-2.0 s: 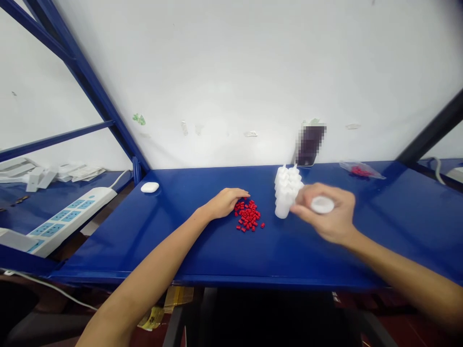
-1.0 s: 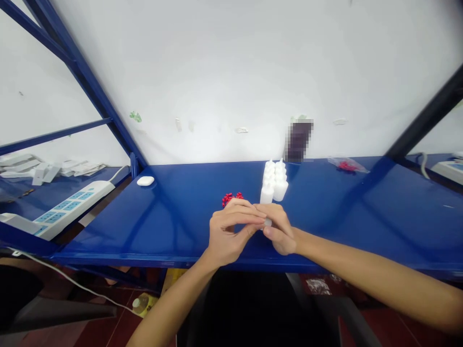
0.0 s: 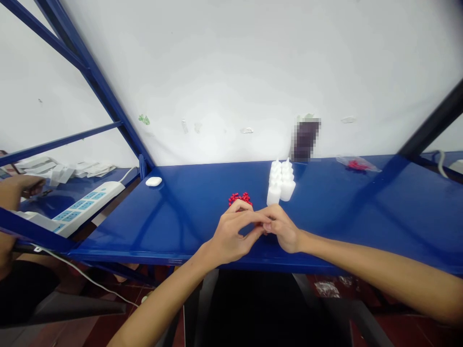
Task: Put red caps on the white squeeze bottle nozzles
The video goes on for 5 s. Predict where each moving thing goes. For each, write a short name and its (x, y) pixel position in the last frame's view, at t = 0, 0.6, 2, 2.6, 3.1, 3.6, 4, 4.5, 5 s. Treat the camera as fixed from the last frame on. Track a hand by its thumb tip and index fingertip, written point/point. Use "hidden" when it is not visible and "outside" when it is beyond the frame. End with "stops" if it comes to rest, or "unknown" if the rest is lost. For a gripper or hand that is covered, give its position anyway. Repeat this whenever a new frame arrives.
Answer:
stack of white nozzle lids: hidden (271, 226) (264, 222) (266, 219) hidden hidden hidden (254, 240) (271, 239)
left hand: (265, 225)/(272, 224) (266, 217)/(270, 202) (240, 195)/(238, 195) (255, 207)/(260, 204) (258, 225)/(257, 228) (254, 220)/(258, 225) (257, 220)/(259, 224) (208, 166)/(205, 165) (214, 169)/(214, 167)
right hand: (261, 226)/(269, 234) (262, 206)/(263, 223) (258, 219)/(263, 230) (259, 207)/(262, 226) (252, 225)/(255, 218) (250, 224)/(252, 214) (251, 218)/(250, 212) (250, 246)/(247, 251) (256, 225)/(255, 231)

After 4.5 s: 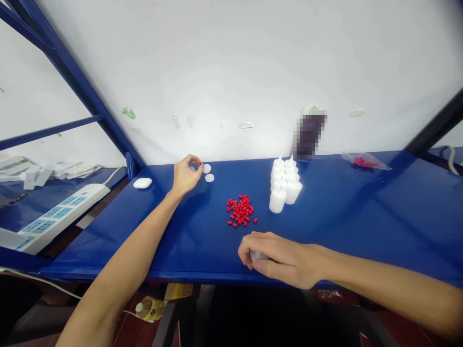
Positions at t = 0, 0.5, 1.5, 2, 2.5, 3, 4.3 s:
stack of white nozzle lids: (258, 256) (279, 255) (277, 260) (279, 257) (280, 255) (290, 248) (288, 243)
left hand: (203, 166)/(200, 164) (211, 169)/(210, 167) (226, 201)/(233, 199) (228, 202)/(235, 201) (229, 199)/(233, 198) (230, 194)/(233, 193) (230, 192)/(233, 192)
right hand: (254, 264)/(250, 270) (261, 238)/(260, 245) (280, 264)/(267, 269) (253, 246)/(261, 251) (281, 249)/(273, 249) (281, 254)/(276, 253) (292, 252)/(270, 233)

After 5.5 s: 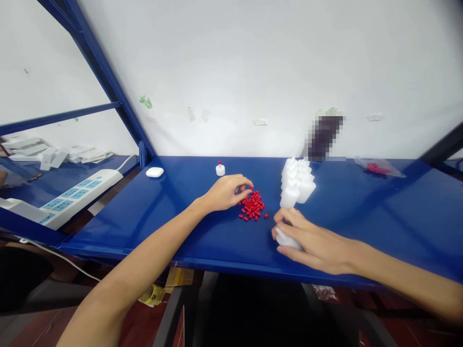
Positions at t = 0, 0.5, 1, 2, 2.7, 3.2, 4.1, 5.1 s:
stack of white nozzle lids: (287, 239) (285, 214) (282, 211) (288, 218) (309, 176) hidden hidden hidden
stack of white nozzle lids: (289, 198) (289, 198) (289, 198) (289, 198) (289, 198) (289, 197) (295, 221) (305, 222)
white nozzle lid: hidden hidden hidden (241, 161) (221, 165) stops
small red cap: (252, 188) (265, 192) (266, 199) (233, 156) (220, 159) stops
small red cap: hidden hidden hidden hidden hidden hidden (257, 184) (315, 206)
left hand: (250, 191)/(252, 189) (263, 196)/(266, 190) (267, 203)/(268, 199) (236, 160)/(232, 160) (220, 160)/(220, 153) (234, 174)/(240, 173) (258, 186)/(257, 185) (319, 220)/(315, 214)
right hand: (279, 248)/(276, 242) (277, 221)/(271, 220) (269, 198)/(274, 217) (276, 198)/(270, 211) (309, 174)/(301, 173) (291, 183)/(284, 184) (293, 218)/(293, 224) (310, 214)/(289, 220)

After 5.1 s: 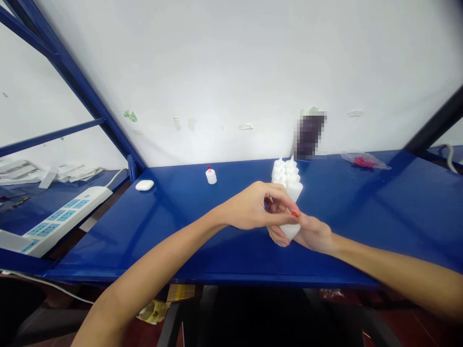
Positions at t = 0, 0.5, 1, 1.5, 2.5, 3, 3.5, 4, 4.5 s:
stack of white nozzle lids: (290, 228) (288, 228) (285, 223) (294, 220) (285, 221) (284, 225) (280, 224) (281, 227) (284, 224)
white nozzle lid: hidden (264, 182) (209, 169) stops
small red cap: (294, 214) (259, 172) (208, 162) stops
small red cap: hidden hidden hidden hidden (248, 189) (283, 208) (276, 199) (270, 191) (264, 183)
left hand: (304, 225)/(301, 219) (263, 169)/(261, 172) (211, 164)/(211, 164) (242, 192)/(252, 191) (250, 190)/(251, 190) (293, 216)/(289, 210) (286, 213)/(293, 211) (291, 218)/(293, 217) (266, 184)/(267, 184)
right hand: (294, 219)/(278, 226) (277, 213)/(284, 235) (264, 240)/(280, 234) (288, 221)/(287, 227) (282, 199)/(277, 222) (288, 198)/(277, 229) (276, 204)/(273, 225) (274, 210)/(273, 230) (278, 200)/(269, 217)

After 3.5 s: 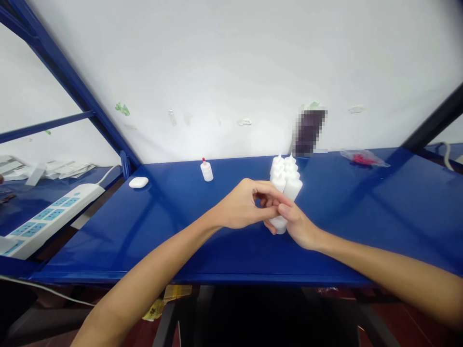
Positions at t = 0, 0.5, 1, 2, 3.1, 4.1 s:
white nozzle lid: hidden hidden (268, 191) (202, 158) (204, 162) (204, 162)
small red cap: (276, 196) (270, 187) (263, 179) (201, 150) (203, 156) (203, 156)
left hand: (286, 211)/(293, 209) (291, 217)/(293, 215) (265, 181)/(265, 181) (202, 150)/(203, 149) (253, 224)/(250, 217) (290, 219)/(289, 212)
right hand: (275, 202)/(272, 223) (273, 208)/(271, 228) (278, 198)/(268, 215) (268, 204)/(272, 226) (278, 205)/(280, 226) (280, 206)/(283, 229)

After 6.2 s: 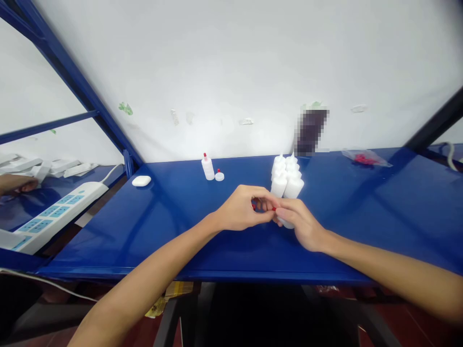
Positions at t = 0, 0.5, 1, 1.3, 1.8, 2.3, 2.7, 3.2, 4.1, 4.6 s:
stack of white nozzle lids: (287, 222) (287, 225) (287, 228) (284, 219) (283, 224) (279, 217) (276, 221) (284, 216) (286, 217) (285, 223)
white nozzle lid: hidden hidden hidden (240, 168) (219, 173) stops
small red cap: (274, 209) (256, 187) (242, 169) (234, 159) (226, 163) (219, 167) (219, 167) (219, 167) (219, 167) hidden
small red cap: hidden hidden hidden hidden hidden hidden hidden (277, 202) (233, 167) (217, 155)
left hand: (280, 214)/(281, 212) (283, 222)/(283, 223) (290, 225)/(286, 221) (238, 163)/(236, 160) (221, 166)/(221, 161) (249, 192)/(255, 195) (247, 193)/(255, 199) (280, 204)/(280, 202) (280, 203)/(278, 202) (216, 159)/(218, 156)
right hand: (273, 206)/(276, 223) (274, 213)/(280, 230) (274, 213)/(272, 214) (271, 204)/(264, 200) (268, 210)/(265, 210) (274, 212)/(270, 216) (265, 211)/(266, 224) (279, 195)/(272, 208) (274, 196)/(266, 192) (266, 204)/(260, 202)

